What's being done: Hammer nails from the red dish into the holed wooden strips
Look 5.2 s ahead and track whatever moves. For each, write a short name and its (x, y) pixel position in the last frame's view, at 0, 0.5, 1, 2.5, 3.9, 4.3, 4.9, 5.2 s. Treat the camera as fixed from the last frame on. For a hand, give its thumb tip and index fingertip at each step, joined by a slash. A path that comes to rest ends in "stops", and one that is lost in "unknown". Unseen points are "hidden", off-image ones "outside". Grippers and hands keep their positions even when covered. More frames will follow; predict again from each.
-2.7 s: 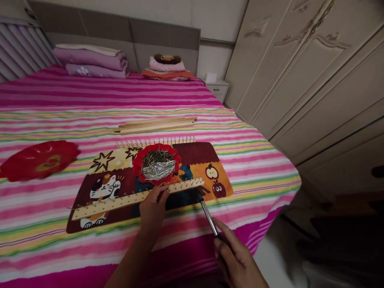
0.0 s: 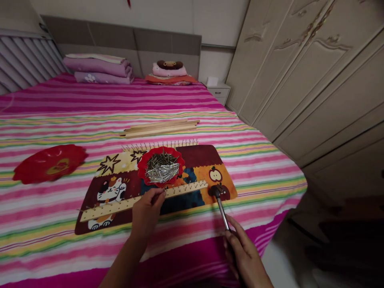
claw hammer: (224, 218) (225, 219) (189, 212) (227, 215) (226, 218) stops
steel nail: hidden hidden hidden (157, 169) (155, 210) (153, 216) (159, 192) (159, 191)
left hand: (164, 193)/(164, 193) (166, 194)/(168, 193) (166, 195)/(168, 195) (155, 170)/(155, 172) (149, 212)/(151, 210) (151, 215)/(152, 220) (159, 196)/(158, 195) (159, 196)/(159, 194)
right hand: (226, 228)/(224, 216) (228, 230)/(226, 216) (194, 227)/(189, 209) (228, 221)/(227, 211) (226, 224)/(225, 211) stops

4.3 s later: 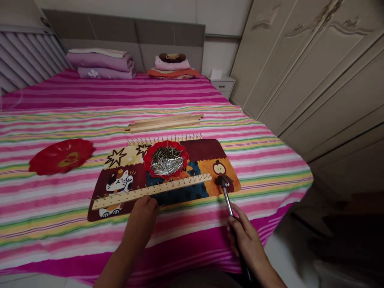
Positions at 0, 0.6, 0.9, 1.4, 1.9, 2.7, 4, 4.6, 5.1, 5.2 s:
claw hammer: (230, 209) (230, 209) (231, 210) (224, 208) (187, 201) (234, 206) (230, 206) stops
steel nail: (160, 206) (165, 184) (165, 183) (166, 183) (166, 184) hidden hidden hidden hidden hidden
steel nail: hidden hidden hidden hidden hidden hidden (159, 165) (155, 188) (157, 185) (157, 185)
left hand: (157, 205)/(158, 210) (165, 187)/(164, 187) (165, 187)/(164, 185) (166, 187)/(166, 186) (165, 190)/(167, 188) (157, 170)/(158, 170) (159, 166)/(158, 165) (151, 191)/(152, 192) (153, 188)/(154, 190) (153, 188)/(154, 190)
right hand: (229, 214)/(229, 203) (230, 215)/(228, 203) (230, 215)/(229, 204) (228, 219)/(223, 204) (192, 213)/(184, 201) (235, 210)/(235, 202) (231, 212)/(230, 202) stops

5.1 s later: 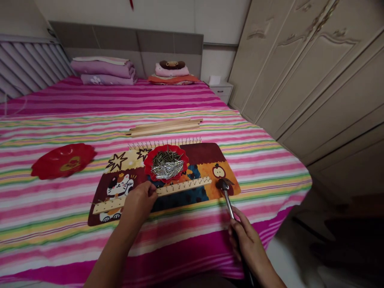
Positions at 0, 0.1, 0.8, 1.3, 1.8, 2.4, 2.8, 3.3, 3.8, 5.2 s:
claw hammer: (231, 212) (231, 212) (230, 213) (186, 211) (178, 213) (237, 209) (236, 210) (235, 210) (236, 212) (175, 214)
steel nail: hidden hidden hidden hidden hidden hidden hidden hidden (145, 181) (153, 192)
left hand: (153, 192)/(154, 193) (154, 192)/(155, 194) (158, 191)/(154, 191) (159, 193)/(158, 194) (159, 194)/(160, 195) (148, 180)/(150, 178) (161, 169)/(159, 171) (161, 170)/(161, 173) (146, 182)/(144, 181) (153, 196)/(155, 197)
right hand: (232, 216)/(231, 206) (231, 216)/(231, 206) (231, 221)/(231, 209) (190, 220)/(188, 206) (182, 222)/(178, 210) (236, 212)/(237, 204) (238, 213)/(237, 206) (236, 214)/(235, 206) (236, 216)/(235, 206) (180, 224)/(173, 211)

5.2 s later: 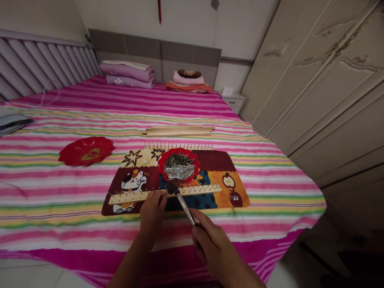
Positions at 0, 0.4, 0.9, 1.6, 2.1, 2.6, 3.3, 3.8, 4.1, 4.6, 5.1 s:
claw hammer: (188, 214) (185, 216) (247, 219) (245, 219) (246, 222) (245, 223) (245, 222) (239, 220) (196, 218) (176, 218) (230, 233)
steel nail: hidden hidden hidden (175, 167) (154, 189) (156, 205) (157, 192) (159, 191) (159, 192) (158, 192) hidden
left hand: (164, 195)/(166, 196) (163, 196)/(165, 198) (165, 178)/(166, 177) (176, 166)/(175, 169) (157, 188)/(151, 188) (150, 211)/(151, 216) (158, 194)/(156, 196) (159, 195)/(159, 196) (158, 195)/(160, 197) (157, 197)/(159, 199) (115, 203)/(112, 198)
right hand: (194, 225)/(186, 212) (191, 227)/(184, 214) (248, 222)/(246, 215) (248, 224)/(245, 216) (245, 225)/(245, 217) (244, 225)/(244, 217) (245, 227)/(243, 217) (241, 229)/(238, 217) (203, 230)/(195, 215) (183, 229)/(174, 215) (234, 249)/(230, 232)

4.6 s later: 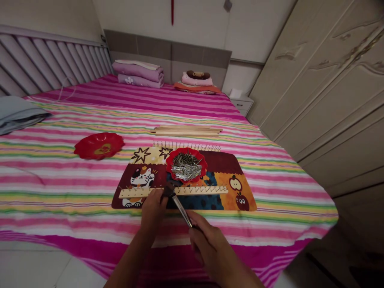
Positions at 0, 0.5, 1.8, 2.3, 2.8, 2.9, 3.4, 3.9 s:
claw hammer: (185, 215) (236, 234) (225, 244) (228, 246) (231, 248) stops
holed wooden strip: (173, 191) (171, 190) (189, 190) (193, 189) stops
steel nail: hidden hidden hidden hidden hidden hidden (189, 170) (189, 184)
left hand: (164, 194)/(166, 196) (124, 197)/(122, 192) (144, 194)/(143, 187) (177, 166)/(176, 168) (182, 167)/(180, 168) (182, 167)/(180, 168) (193, 173)/(187, 170) (190, 188)/(188, 184)
right hand: (192, 227)/(182, 212) (242, 250)/(237, 234) (233, 260)/(224, 243) unknown

